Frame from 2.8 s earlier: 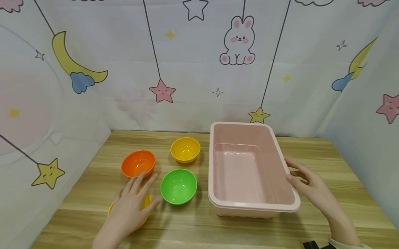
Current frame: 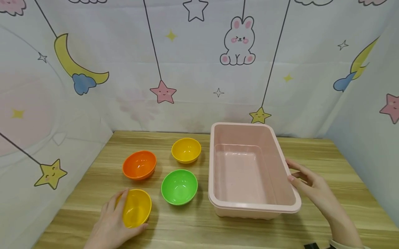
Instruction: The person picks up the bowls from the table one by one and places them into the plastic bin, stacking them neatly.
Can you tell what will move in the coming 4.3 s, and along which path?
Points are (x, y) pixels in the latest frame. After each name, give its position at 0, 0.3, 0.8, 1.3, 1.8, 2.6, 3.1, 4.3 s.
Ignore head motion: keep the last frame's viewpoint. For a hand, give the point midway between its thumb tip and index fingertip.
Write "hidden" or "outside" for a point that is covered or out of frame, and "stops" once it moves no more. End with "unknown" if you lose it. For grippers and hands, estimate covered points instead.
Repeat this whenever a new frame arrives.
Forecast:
yellow plastic bowl: (133, 208) (132, 208) (133, 203) (139, 195) (148, 185) (164, 176) (171, 170) (192, 155)
left hand: (138, 204) (137, 203) (137, 197) (142, 190) (150, 181) (166, 173) (173, 168) (195, 152)

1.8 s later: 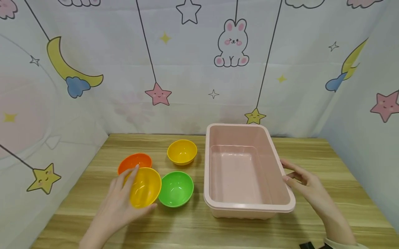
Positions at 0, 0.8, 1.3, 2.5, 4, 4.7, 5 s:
yellow plastic bowl: (143, 187) (159, 178) (166, 172) (187, 156) (214, 136) (235, 128) (242, 126)
left hand: (146, 184) (162, 175) (168, 169) (190, 154) (215, 134) (233, 125) (240, 123)

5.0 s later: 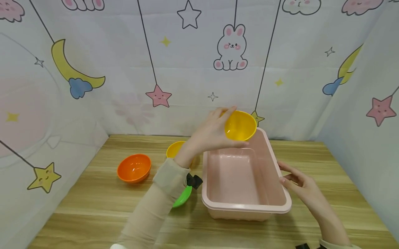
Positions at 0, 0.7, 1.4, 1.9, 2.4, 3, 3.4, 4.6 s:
yellow plastic bowl: (239, 127) (247, 132) (253, 139) (253, 145) (249, 151) (246, 156) (245, 158) (244, 162)
left hand: (238, 125) (247, 129) (252, 134) (254, 140) (250, 148) (246, 155) (245, 158) (244, 159)

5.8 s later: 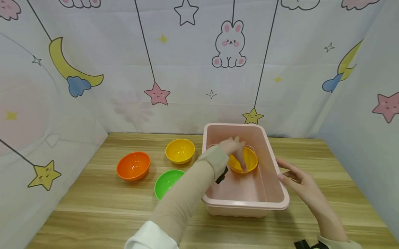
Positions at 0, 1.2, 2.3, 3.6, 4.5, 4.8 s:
left hand: (241, 154) (250, 144) (251, 143) (228, 147) (208, 156) (202, 158)

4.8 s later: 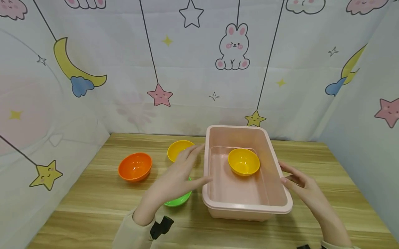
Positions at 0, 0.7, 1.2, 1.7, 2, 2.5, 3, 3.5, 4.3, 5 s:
left hand: (205, 160) (191, 166) (184, 172) (178, 176) (177, 179) (175, 182) stops

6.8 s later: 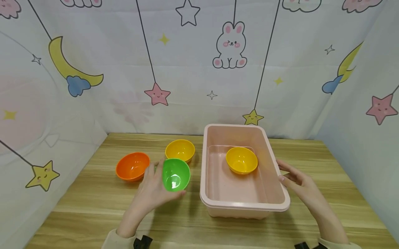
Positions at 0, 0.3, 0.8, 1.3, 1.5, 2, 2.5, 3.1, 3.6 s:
green plastic bowl: (174, 176) (173, 172) (176, 167) (178, 163) (180, 162) (183, 159) (186, 154) (194, 148) (203, 146)
left hand: (172, 173) (172, 170) (175, 165) (176, 161) (177, 160) (180, 157) (184, 152) (191, 147) (200, 145)

